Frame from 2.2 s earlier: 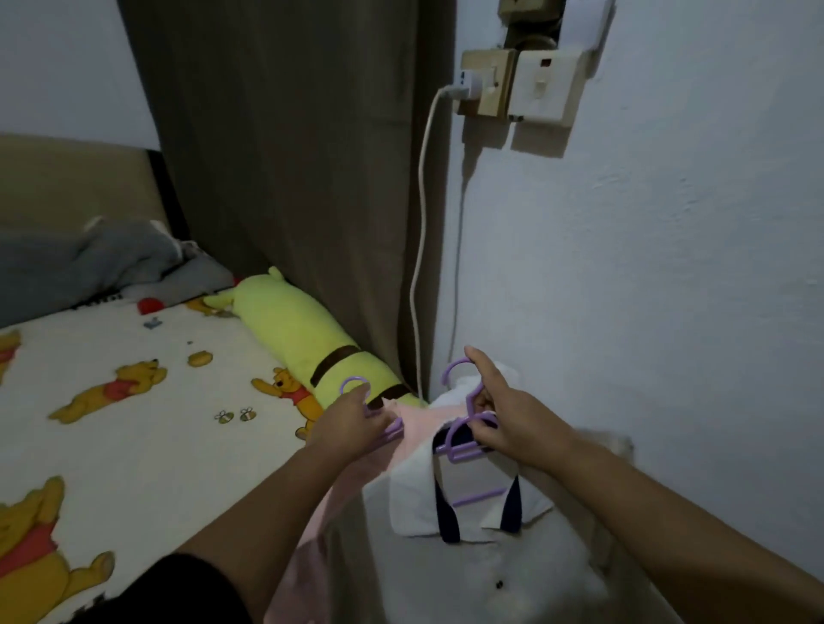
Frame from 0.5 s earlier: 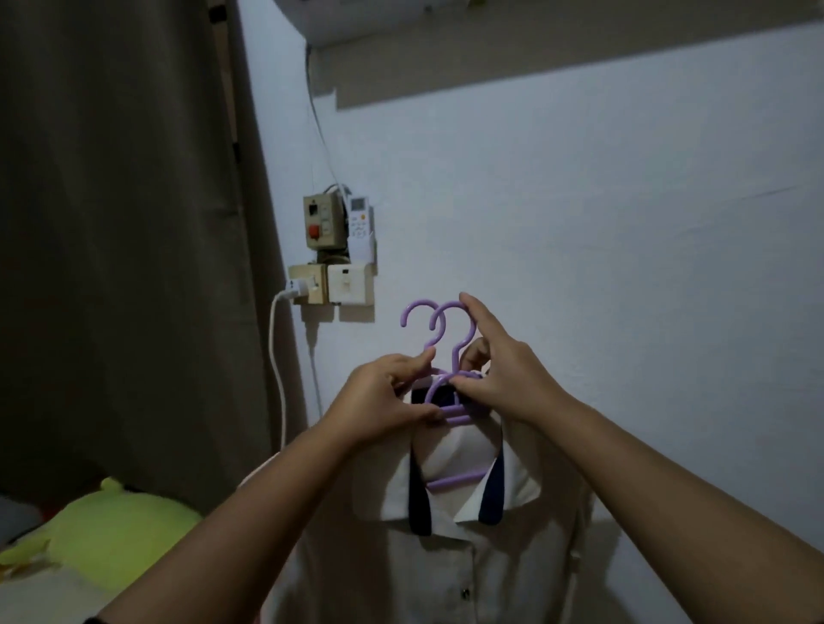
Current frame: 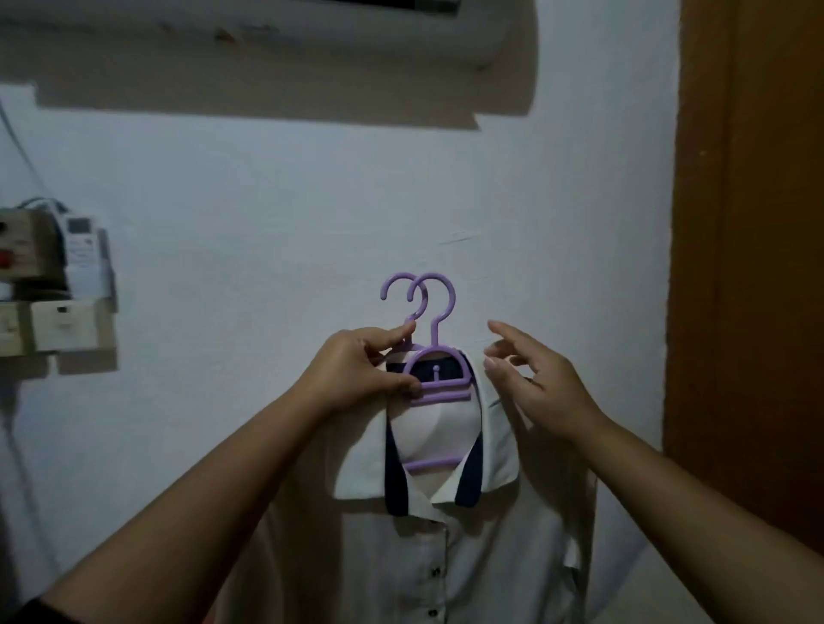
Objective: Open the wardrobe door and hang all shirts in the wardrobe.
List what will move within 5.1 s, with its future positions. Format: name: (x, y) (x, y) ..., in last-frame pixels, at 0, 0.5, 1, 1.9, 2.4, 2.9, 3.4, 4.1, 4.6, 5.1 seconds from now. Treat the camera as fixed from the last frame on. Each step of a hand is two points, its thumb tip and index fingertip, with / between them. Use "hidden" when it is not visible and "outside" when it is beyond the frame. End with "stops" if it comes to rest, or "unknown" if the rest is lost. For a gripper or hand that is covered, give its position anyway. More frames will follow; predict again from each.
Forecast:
white shirt with navy-trimmed collar on hanger: (431, 553) outside outside hidden hidden hidden hidden hidden hidden hidden
pink shirt on hanger: hidden (619, 526) outside outside outside outside outside outside outside outside
left hand: (416, 390)/(417, 326) outside outside outside outside outside outside outside outside outside
right hand: (485, 357)/(485, 315) outside outside unknown

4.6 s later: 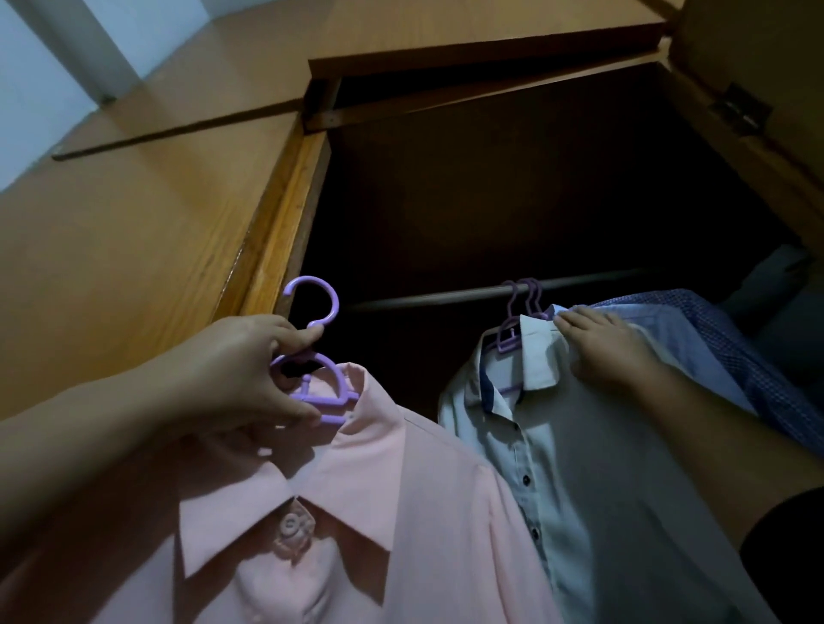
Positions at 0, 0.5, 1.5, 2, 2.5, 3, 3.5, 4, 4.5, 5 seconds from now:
white shirt with navy-trimmed collar on hanger: (605, 489) (644, 364) (644, 364) (644, 364) (644, 364) (644, 364) (644, 364) (644, 364) (644, 364) hidden
pink shirt on hanger: (315, 547) (281, 588) (348, 581) (461, 517) (459, 511) (491, 488) (532, 494) (575, 501) outside outside
left hand: (327, 405)/(335, 306) (318, 395)/(323, 301) (242, 364)/(225, 274) (234, 351)/(221, 274) (245, 371)/(218, 278) (231, 398)/(226, 277) unknown
right hand: (572, 358)/(553, 306) (421, 501)/(425, 391) (490, 462)/(496, 389) (573, 416)/(597, 363) (510, 392)/(543, 356) (522, 352)/(529, 327) unknown

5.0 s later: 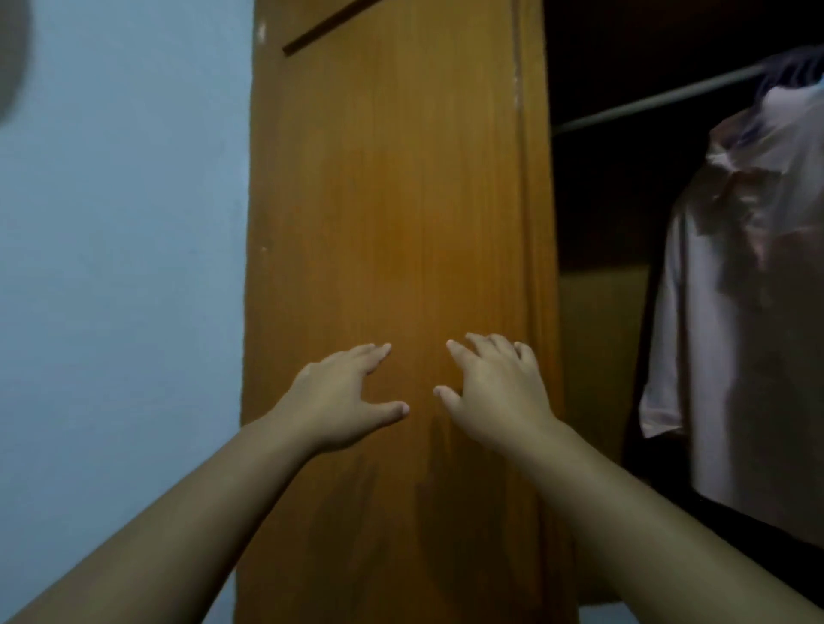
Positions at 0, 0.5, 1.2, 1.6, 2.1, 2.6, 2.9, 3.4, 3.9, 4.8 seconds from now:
left hand: (414, 400)/(393, 333) outside unknown
right hand: (428, 375)/(445, 325) outside/(10, 578) unknown

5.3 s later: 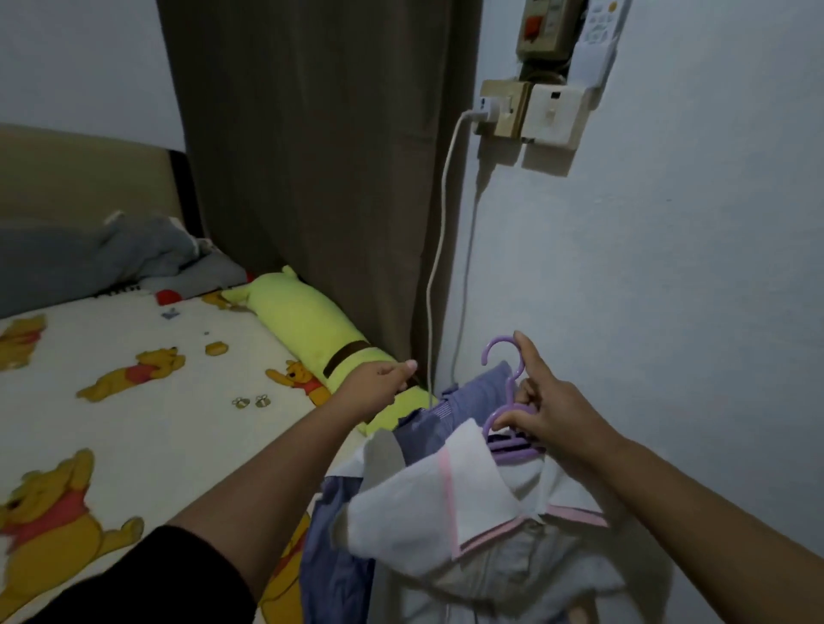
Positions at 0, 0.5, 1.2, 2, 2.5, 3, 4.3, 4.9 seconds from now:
white shirt with pink-trimmed collar on hanger: (496, 566) (455, 537) (444, 529) (450, 511) (461, 491) (495, 457) hidden hidden
blue striped shirt on hanger: (438, 425) (438, 425) (411, 421) (414, 406) (434, 358) (514, 291) hidden hidden
left hand: (414, 361)/(410, 378) (385, 415)/(372, 440) (377, 411)/(371, 418) (393, 387)/(386, 423) (428, 367)/(399, 348) (495, 332)/(488, 260) unknown
right hand: (491, 410)/(507, 326) (440, 423)/(455, 352) (424, 426)/(437, 358) (428, 413)/(447, 344) (448, 373)/(472, 305) (521, 296)/(585, 218) unknown

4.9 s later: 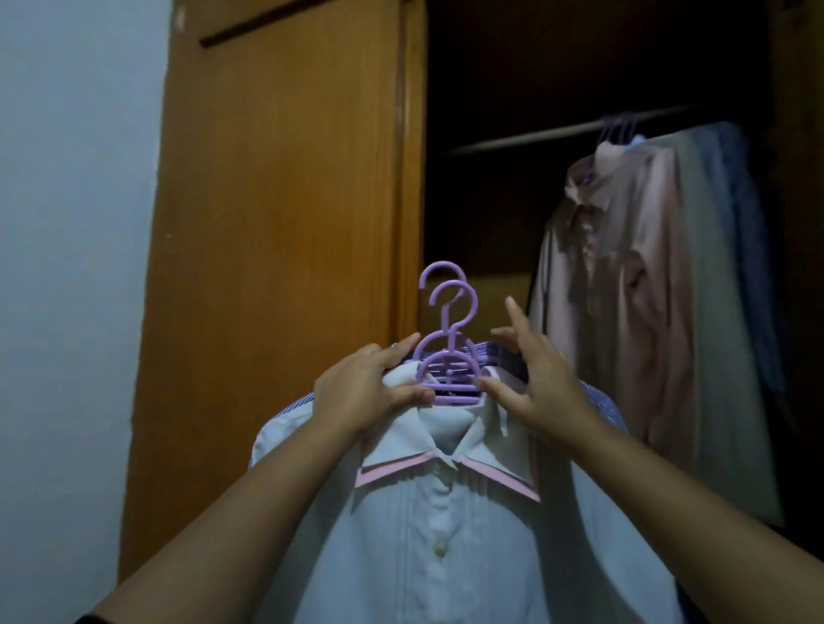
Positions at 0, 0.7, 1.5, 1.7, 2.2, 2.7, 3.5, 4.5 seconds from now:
white shirt with pink-trimmed collar on hanger: (444, 534) (410, 407) (477, 369) (488, 369) (490, 358) (553, 334) (570, 320) (557, 305)
blue striped shirt on hanger: (496, 363) (492, 281) (297, 310) (301, 313) (299, 310) (351, 339) (371, 328) (389, 314)
left hand: (436, 383)/(419, 327) (410, 282)/(397, 241) (386, 240)/(379, 212) (400, 264)/(394, 241) (406, 252)/(395, 216) (391, 228)/(377, 191) (396, 208)/(384, 167) (412, 207)/(404, 166)
right hand: (472, 377)/(506, 295) (490, 355)/(508, 293) (552, 315)/(553, 254) (553, 309)/(554, 255) (549, 302)/(551, 249) (602, 259)/(611, 202) (632, 239)/(654, 186) (588, 226)/(618, 184)

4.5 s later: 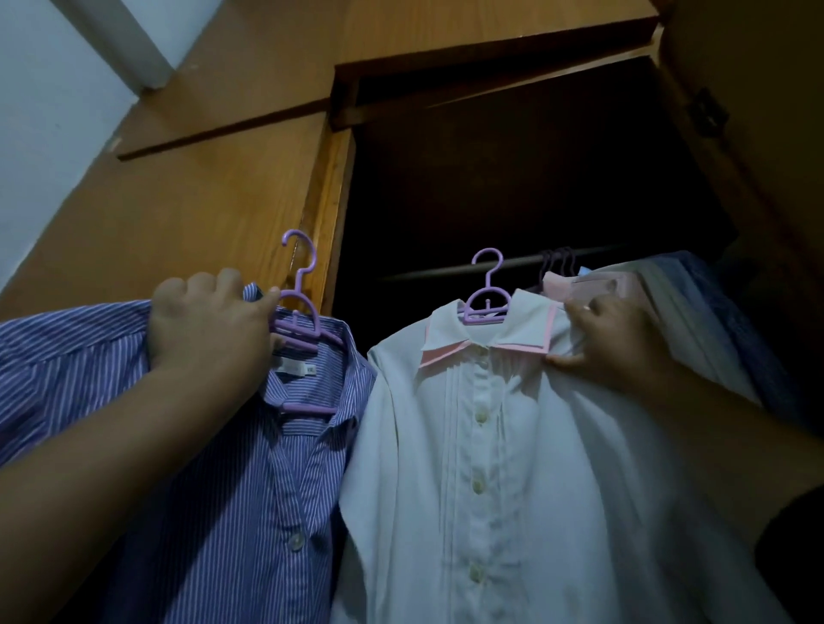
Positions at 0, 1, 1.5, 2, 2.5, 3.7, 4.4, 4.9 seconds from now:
white shirt with pink-trimmed collar on hanger: (515, 470) (569, 425) (616, 341) stops
blue striped shirt on hanger: (232, 489) (328, 453) (304, 498) (361, 520) (481, 507) (517, 453) (507, 421) (509, 424)
left hand: (293, 316)/(289, 262) (301, 349)/(293, 305) (300, 374)/(292, 330) (338, 373)/(326, 341) (363, 361)/(337, 295) (338, 367)/(313, 300) (333, 428)/(335, 324) (309, 427)/(328, 319)
right hand: (543, 355)/(570, 308) (562, 306)/(561, 283) (437, 396)/(431, 340) (436, 444)/(442, 344) (552, 403)/(562, 316) (517, 343)/(542, 300) (504, 324)/(523, 284) (514, 315)/(520, 297)

